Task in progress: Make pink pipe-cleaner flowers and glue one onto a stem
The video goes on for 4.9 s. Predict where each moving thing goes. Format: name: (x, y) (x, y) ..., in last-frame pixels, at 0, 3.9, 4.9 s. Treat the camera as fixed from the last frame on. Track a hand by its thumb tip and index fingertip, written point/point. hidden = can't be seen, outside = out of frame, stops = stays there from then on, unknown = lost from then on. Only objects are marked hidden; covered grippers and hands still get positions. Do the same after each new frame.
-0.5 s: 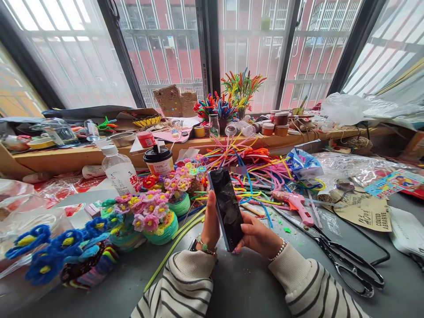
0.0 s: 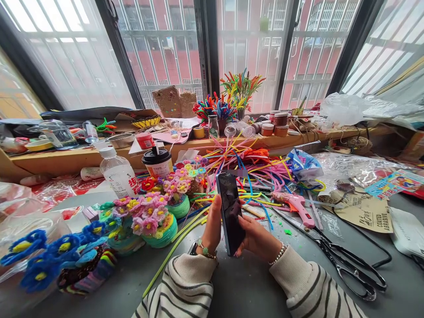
left hand: (216, 195)/(239, 200) (218, 193)/(231, 198) (214, 191)/(233, 192)

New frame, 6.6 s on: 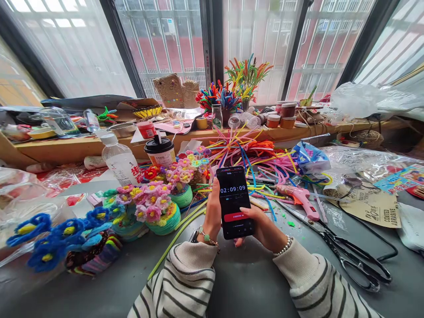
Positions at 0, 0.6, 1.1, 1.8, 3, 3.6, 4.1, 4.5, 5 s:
right hand: (240, 208)/(229, 214) (234, 221)/(231, 215) (234, 222)/(232, 216) (235, 221)/(231, 215) stops

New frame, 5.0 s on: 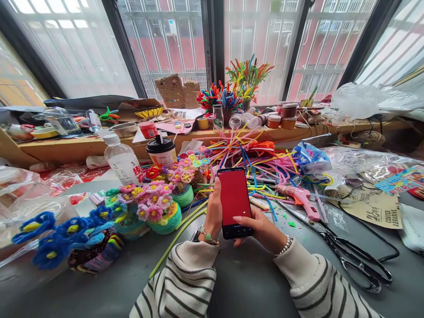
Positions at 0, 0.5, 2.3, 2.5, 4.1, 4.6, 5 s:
black smartphone: (235, 203) (235, 203) (237, 200) (238, 200) (337, 158) (340, 171) (345, 188)
left hand: (217, 182)/(237, 187) (217, 181)/(236, 188) (221, 180)/(238, 184) (222, 181)/(238, 185) (226, 181)/(244, 192) (232, 185)/(238, 189) (236, 200)/(231, 204)
right hand: (235, 218)/(230, 212) (235, 218)/(229, 212) (259, 195)/(229, 207) (255, 196)/(230, 204) (350, 155)/(341, 160) unknown

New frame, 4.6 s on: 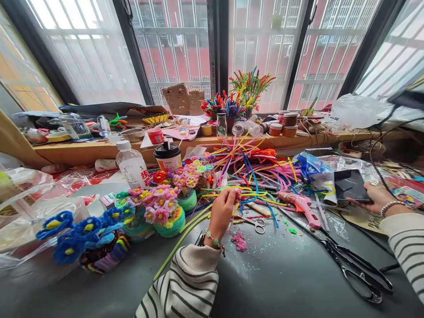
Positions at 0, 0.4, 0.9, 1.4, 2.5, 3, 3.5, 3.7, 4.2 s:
black smartphone: (341, 179) (344, 196) hidden hidden hidden hidden hidden hidden hidden
small silver scissors: (254, 223) (254, 223) (255, 224) (252, 224) (254, 207) (251, 212) (252, 208) (254, 207) (251, 210)
pink pipe-cleaner flower: (237, 193) (238, 193) (238, 194) (241, 184) (240, 169) (255, 177) (249, 174) (249, 173) (246, 174)
left hand: (236, 190)/(241, 194) (239, 205)/(234, 209) (233, 213)/(234, 215) (236, 200)/(238, 200) (243, 195)/(242, 195) (250, 200)/(244, 194) (248, 199)/(243, 194) stops

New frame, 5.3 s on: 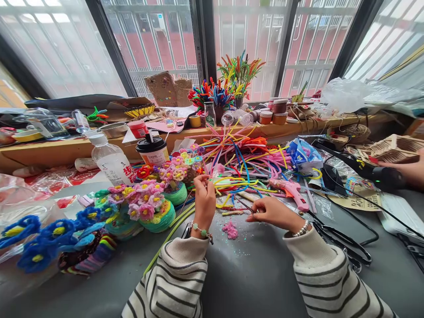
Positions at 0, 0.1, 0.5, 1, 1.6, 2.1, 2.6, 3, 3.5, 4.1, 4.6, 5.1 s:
small silver scissors: (248, 208) (251, 212) (250, 219) (248, 226) stops
pink pipe-cleaner flower: (218, 170) (219, 171) (222, 173) (214, 162) (182, 169) (199, 164) (195, 172) (186, 172) (193, 173) (212, 170) (218, 173) (212, 170)
long bent yellow pipe cleaner: hidden hidden hidden hidden hidden (228, 157) (228, 157) (228, 157) (228, 157) (236, 158) (236, 157) (243, 170)
right hand: (246, 219)/(258, 221) (251, 222)/(259, 222) (255, 227)/(256, 224) (247, 214)/(250, 218) (237, 209)/(231, 197) (241, 194)/(236, 189) (239, 196)/(233, 196) (243, 199)/(231, 195) (230, 214)/(230, 211) (236, 200)/(227, 189) (228, 202)/(223, 190) (241, 184)/(236, 183)

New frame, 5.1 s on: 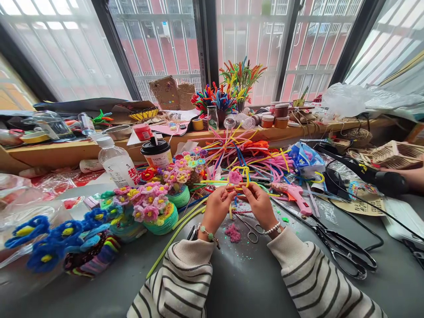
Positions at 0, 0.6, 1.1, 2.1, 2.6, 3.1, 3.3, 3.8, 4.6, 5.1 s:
pink pipe-cleaner flower: (215, 172) (208, 169) (185, 169) (182, 167) (198, 167) (201, 167) (202, 168) (216, 172) (179, 169) (177, 174)
long bent yellow pipe cleaner: (246, 173) (235, 188) (243, 186) (310, 171) (301, 200) (273, 174) (251, 177) (234, 189) (214, 177) (220, 174)
straight yellow pipe cleaner: (210, 178) (204, 177) (209, 180) (202, 172) (206, 180) (206, 178) (206, 177) (204, 177) stops
right hand: (244, 187)/(239, 186) (243, 189)/(242, 187) (250, 187)/(252, 186) (290, 183)/(294, 182) (273, 183)/(276, 182) (266, 183)/(269, 184) (263, 184)/(266, 184) (241, 198)/(239, 198) (236, 184)/(232, 186) (253, 184)/(251, 186)

